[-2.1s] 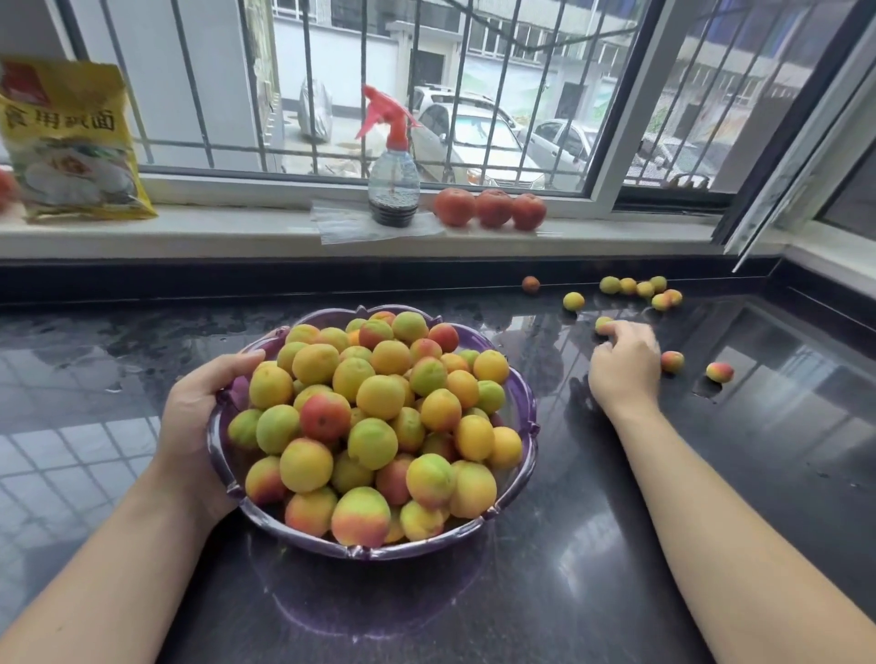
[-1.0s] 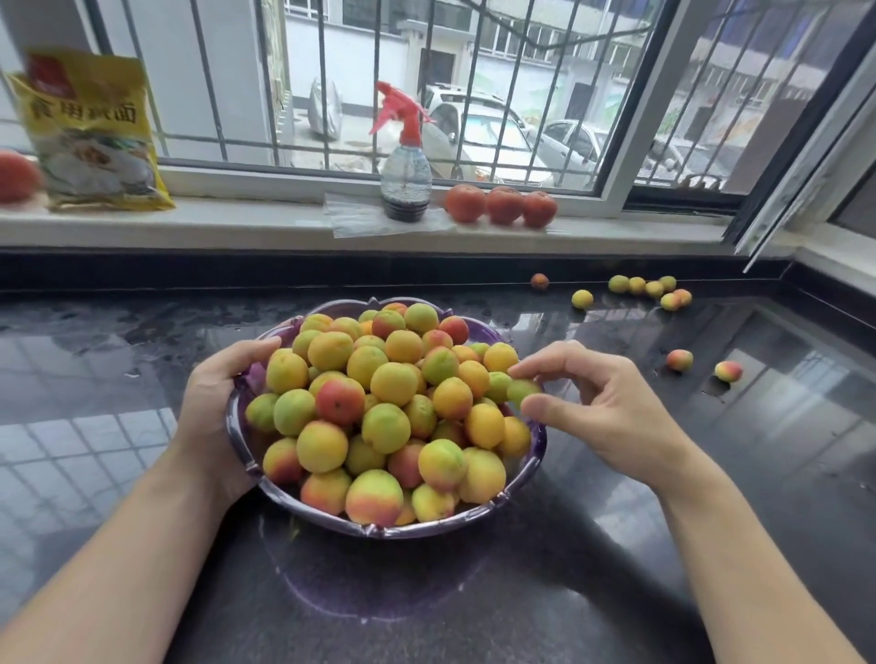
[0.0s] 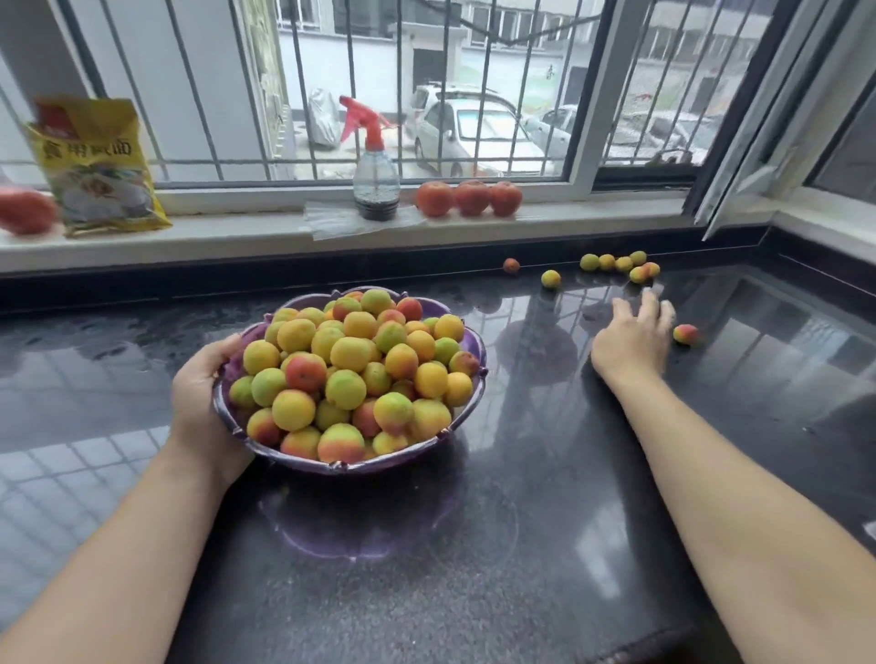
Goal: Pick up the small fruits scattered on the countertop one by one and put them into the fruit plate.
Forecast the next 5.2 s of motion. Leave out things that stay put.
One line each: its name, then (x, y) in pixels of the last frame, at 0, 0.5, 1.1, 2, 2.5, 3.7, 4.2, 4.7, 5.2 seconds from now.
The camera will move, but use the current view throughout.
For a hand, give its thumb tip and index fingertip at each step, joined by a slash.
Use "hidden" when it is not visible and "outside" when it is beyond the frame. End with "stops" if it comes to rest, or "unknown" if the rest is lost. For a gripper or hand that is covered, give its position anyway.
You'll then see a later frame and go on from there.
small red-yellow apricot: (603, 320) (597, 320) (438, 300) hidden hidden hidden hidden hidden hidden
small red-yellow apricot: (686, 334) (686, 334) (686, 334) (686, 334) (686, 334) (565, 299) (420, 291) hidden hidden
left hand: (245, 337)/(298, 330) (244, 343)/(295, 334) (246, 338)/(300, 334) (246, 338)/(299, 334) (262, 347)/(302, 331) (262, 361)/(315, 342) (264, 360)/(308, 342) (266, 360)/(310, 343) (270, 357)/(318, 342)
right hand: (615, 331)/(620, 306) (598, 327)/(591, 309) (446, 312)/(439, 284) (424, 314)/(405, 314) (637, 351)/(626, 336) (548, 299)/(548, 285) (414, 301)/(414, 285) (411, 300)/(403, 298) (529, 350)/(520, 344)

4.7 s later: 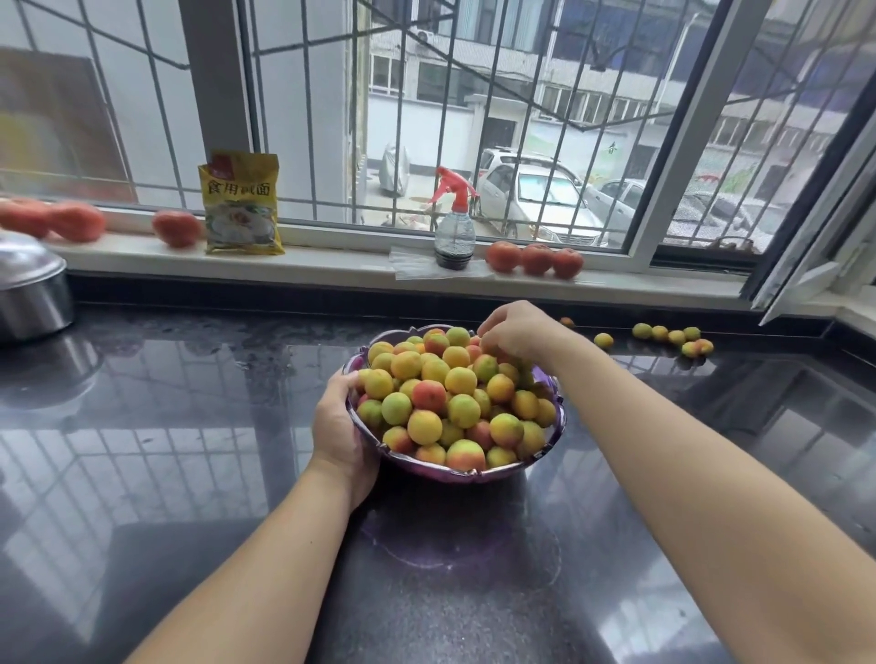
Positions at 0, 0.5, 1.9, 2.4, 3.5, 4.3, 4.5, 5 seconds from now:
small red apricot: (567, 323) (567, 323) (557, 316) (560, 345) hidden hidden hidden hidden
small yellow apricot: (604, 341) (604, 341) (604, 341) (604, 341) (604, 341) (596, 337) (588, 346) (617, 381)
left hand: (361, 373)/(395, 365) (366, 372)/(402, 365) (374, 357)/(400, 359) (365, 398)/(384, 378) (353, 401)/(375, 380) (409, 380)/(415, 364) (411, 378)/(416, 363) (400, 391)/(416, 366)
right hand: (482, 342)/(475, 339) (580, 403)/(570, 397) (553, 313)/(550, 300) (578, 332)/(553, 318) (584, 365)/(567, 357) (602, 340)/(597, 332) (589, 348)/(590, 346) (615, 386)/(609, 376)

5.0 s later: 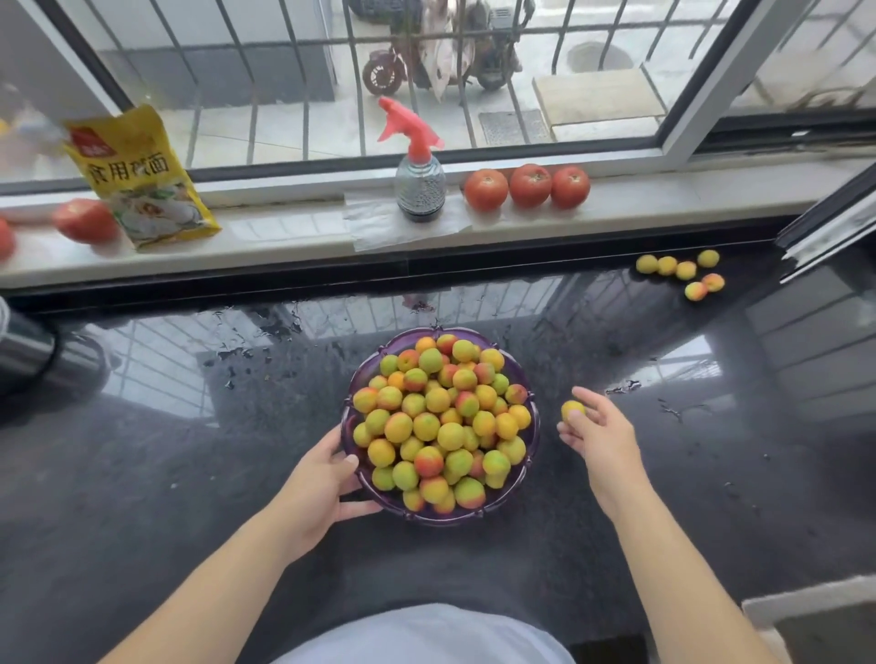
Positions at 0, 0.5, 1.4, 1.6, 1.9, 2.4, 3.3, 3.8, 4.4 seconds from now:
small yellow apricot: (572, 411) (512, 401) (583, 361) stops
small yellow blushed apricot: (695, 290) (695, 290) (695, 290) (695, 290) (695, 290) (659, 329) (559, 394) stops
left hand: (360, 454)/(375, 418) (349, 456)/(368, 431) (397, 423)/(414, 388) (431, 399)/(451, 369) (431, 392)/(450, 364) (437, 391)/(453, 365) (433, 409)/(438, 363) (438, 402)/(438, 362) (447, 405)/(452, 398)
right hand: (571, 412)/(570, 394) (511, 405)/(514, 393) (628, 384)/(623, 370) (665, 337)/(663, 320) (688, 311)/(682, 294) (658, 330)/(657, 318) (560, 409)/(557, 386) (639, 387)/(635, 368) (641, 284)/(639, 272)

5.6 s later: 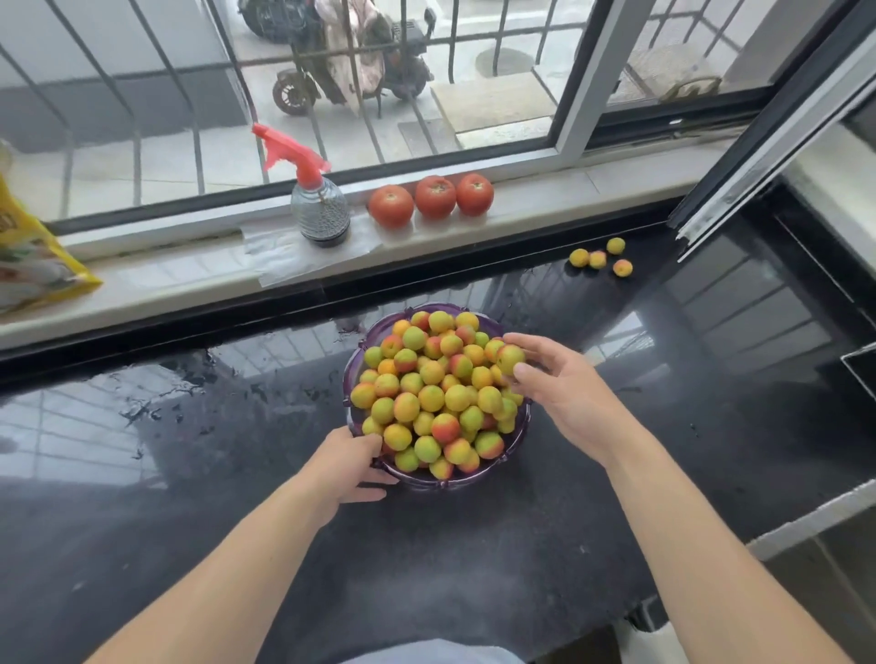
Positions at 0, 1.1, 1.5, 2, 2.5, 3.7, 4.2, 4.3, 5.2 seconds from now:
purple fruit bowl: (438, 397) (438, 397) (438, 397) (438, 397) (434, 397) (420, 396) stops
small green-yellow apricot: (511, 359) (470, 372) (470, 372) (470, 372) (470, 372) hidden hidden hidden hidden
small yellow apricot: (579, 257) (579, 257) (579, 257) (567, 309) (553, 370) (466, 352) (491, 267) (491, 267) (435, 373)
left hand: (376, 446)/(388, 436) (368, 452)/(382, 418) (345, 366)/(380, 370) (353, 354)/(379, 364) (341, 378)/(365, 362) (346, 443)/(355, 403) (335, 379)/(355, 382) stops
right hand: (514, 371)/(503, 342) (561, 351)/(554, 338) (573, 289)/(569, 263) (572, 282)/(567, 268) (552, 377)/(551, 355) (466, 355)/(461, 339) (543, 338)/(537, 320) (520, 317)/(520, 294) (433, 382)/(439, 365)

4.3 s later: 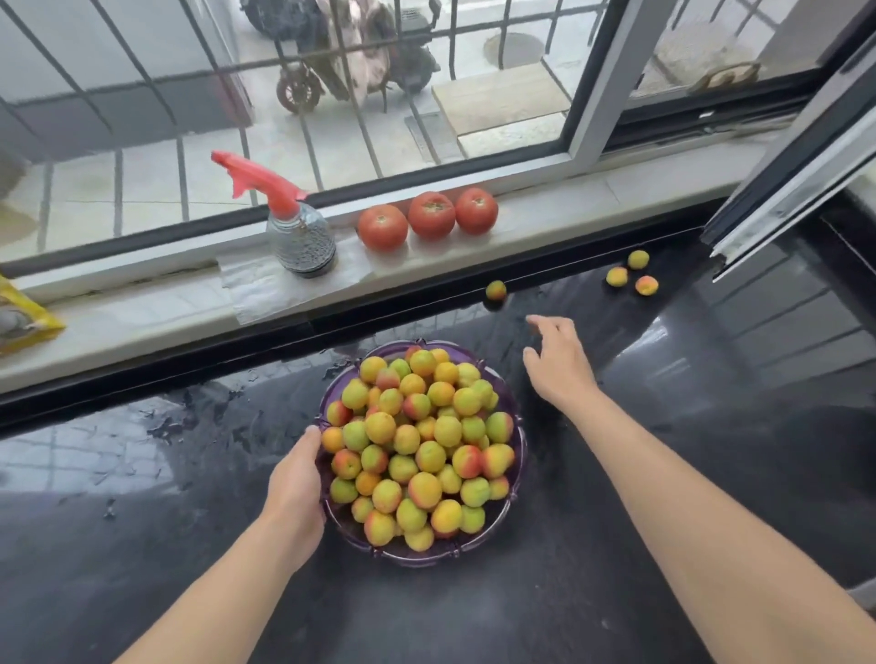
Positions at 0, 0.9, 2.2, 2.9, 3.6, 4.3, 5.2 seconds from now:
small yellow apricot: (495, 290) (428, 438) (397, 479) stops
small yellow apricot: (617, 277) (617, 277) (617, 277) (557, 358) (419, 431) (420, 424) (420, 424)
left hand: (320, 432)/(345, 433) (314, 430)/(338, 431) (323, 429)/(340, 439) (321, 428)/(342, 431) (306, 447)/(330, 442) (305, 447)/(329, 427) (319, 449)/(324, 450)
right hand: (530, 349)/(530, 321) (425, 452)/(434, 426) (597, 311)/(601, 278) (559, 364)/(552, 339) (419, 448)/(420, 418) (485, 395)/(483, 376) (618, 313)/(626, 288)

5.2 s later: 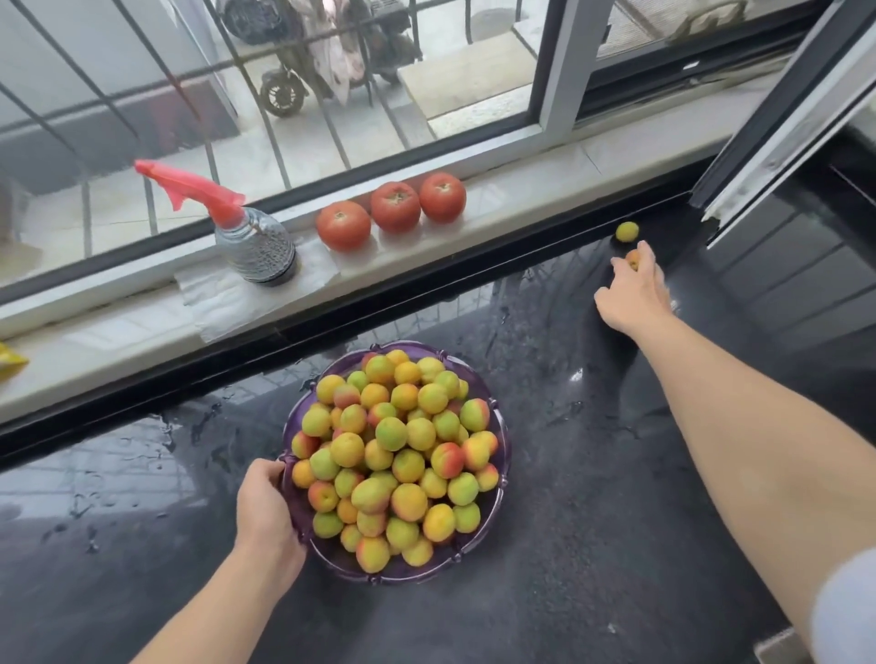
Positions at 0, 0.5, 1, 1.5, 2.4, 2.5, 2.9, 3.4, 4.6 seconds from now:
small orange-red apricot: (634, 257) (594, 329) (545, 420) (388, 477) (387, 469) stops
small green-yellow apricot: (627, 231) (627, 231) (627, 231) (627, 231) (627, 231) (627, 231) (627, 231) hidden (468, 426)
left hand: (293, 466)/(298, 467) (289, 467)/(305, 469) (289, 469)/(312, 469) (281, 465)/(310, 470) (275, 457)/(321, 477) (280, 457)/(320, 477) (261, 444)/(333, 462) (266, 441)/(332, 458) (325, 526)/(332, 491)
right hand: (607, 292)/(614, 264) (624, 282)/(623, 268) (540, 425)/(532, 402) (396, 498)/(385, 467) (574, 382)/(558, 366) (585, 363)/(571, 348) (591, 273)/(598, 253) (607, 267)/(602, 253) (496, 430)/(480, 398)

